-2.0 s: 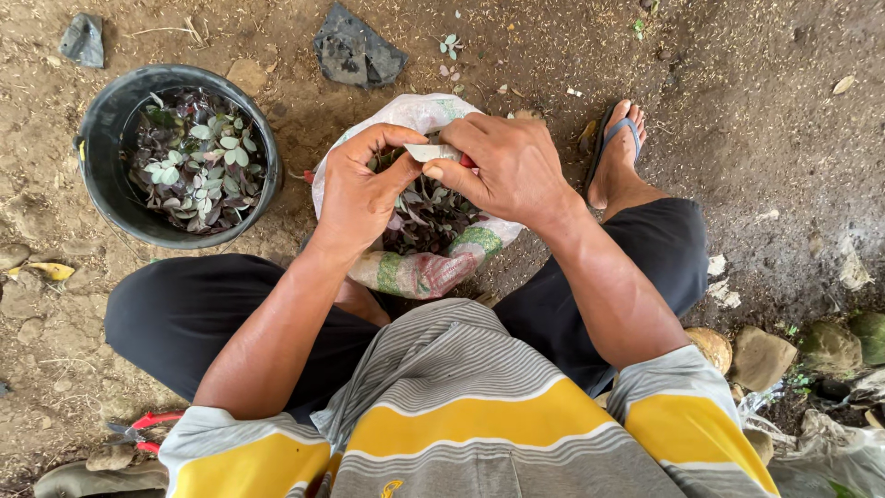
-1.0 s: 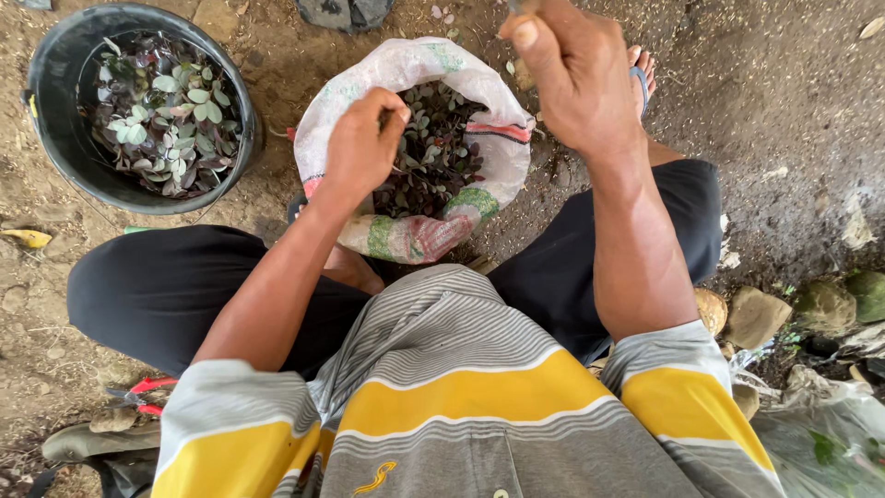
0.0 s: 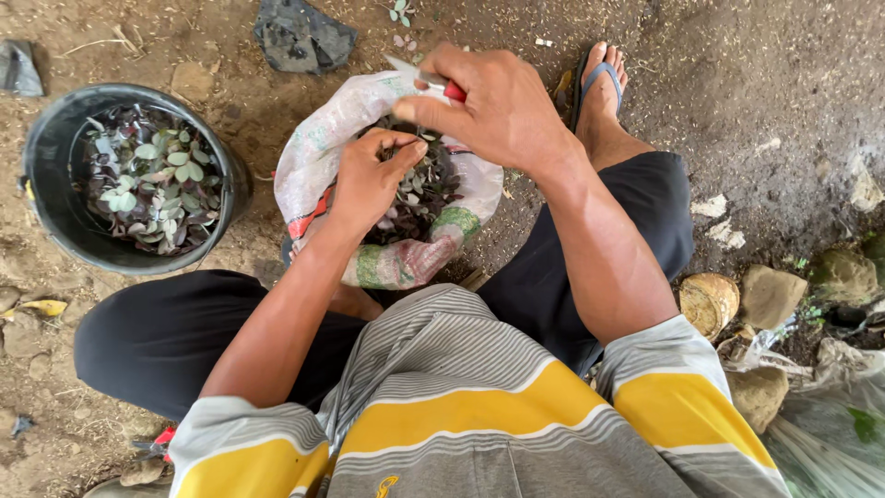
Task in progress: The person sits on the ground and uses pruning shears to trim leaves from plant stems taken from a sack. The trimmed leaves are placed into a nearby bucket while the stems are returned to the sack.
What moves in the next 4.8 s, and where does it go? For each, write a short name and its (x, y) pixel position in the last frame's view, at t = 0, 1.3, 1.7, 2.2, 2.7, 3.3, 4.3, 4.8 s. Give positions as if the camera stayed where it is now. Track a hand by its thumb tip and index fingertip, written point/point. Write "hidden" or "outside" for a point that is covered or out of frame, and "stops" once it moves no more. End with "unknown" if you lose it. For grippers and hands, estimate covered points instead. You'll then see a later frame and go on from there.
small knife with red handle: (440, 84) (412, 135) (417, 135) (453, 115) (445, 106) (416, 147) (440, 98) (416, 132)
bunch of leafy plant cuttings: (409, 173) (381, 185) (382, 189) (377, 194) (374, 190) (377, 204) (395, 175) (396, 174)
left hand: (421, 144)/(417, 141) (373, 144)/(381, 144) (381, 148)/(388, 146) (377, 157)/(391, 156) (382, 157)/(374, 152) (378, 158)/(384, 153) (403, 192)/(397, 180) (398, 193)/(391, 184)
right hand: (403, 110)/(430, 81) (405, 143)/(397, 120) (407, 137)/(403, 120) (405, 147)/(394, 132) (398, 127)/(396, 121) (405, 156)/(398, 132) (418, 104)/(432, 89) (423, 152)/(423, 129)

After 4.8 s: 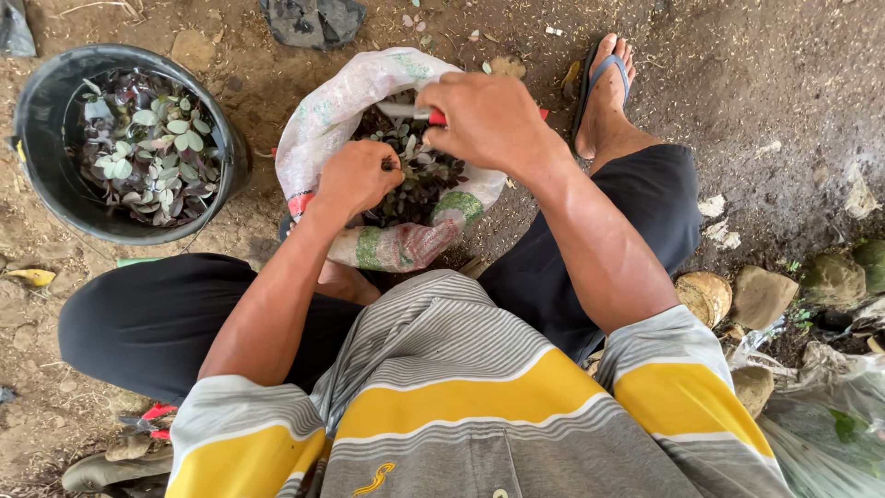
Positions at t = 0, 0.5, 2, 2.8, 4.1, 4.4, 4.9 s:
small knife with red handle: (425, 113) (437, 103) (422, 119) (436, 80) (482, 45) (452, 83) (423, 113)
bunch of leafy plant cuttings: (401, 158) (332, 150) (377, 179) (365, 161) (345, 153) (342, 157) (354, 132)
left hand: (402, 177)/(395, 168) (342, 95)/(335, 98) (390, 131)/(393, 125) (381, 111)/(383, 102) (327, 84)/(338, 81) (333, 74)/(339, 61) (337, 75)/(332, 61)
right hand: (431, 134)/(432, 111) (413, 141)/(421, 125) (418, 125)/(408, 105) (408, 81)/(412, 60) (430, 55)/(428, 70) (394, 85)/(395, 78) (376, 137)/(382, 82)

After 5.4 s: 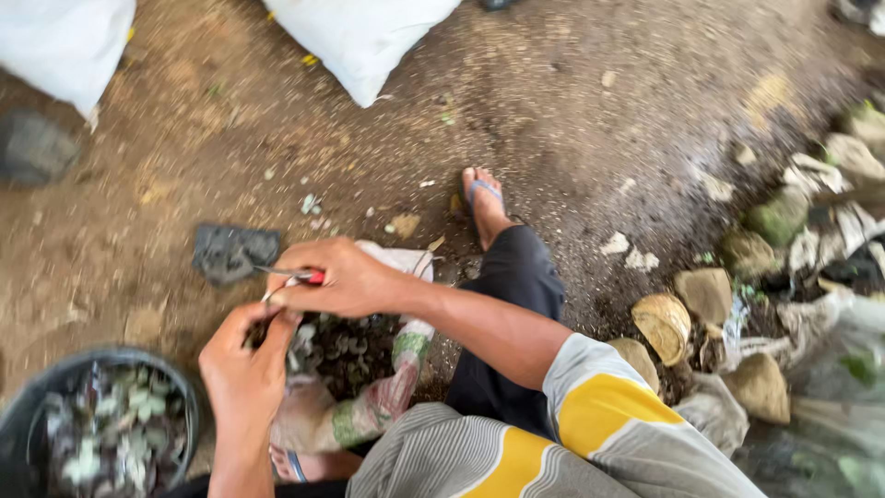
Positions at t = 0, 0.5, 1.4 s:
small knife with red handle: (306, 275) (297, 236) (293, 295)
bunch of leafy plant cuttings: (293, 340) (278, 352) (288, 347)
left hand: (289, 314)/(277, 304) (255, 319)/(252, 312) (271, 313)/(275, 305)
right hand: (286, 299)/(282, 290) (283, 258)/(288, 232) (283, 312)/(284, 288)

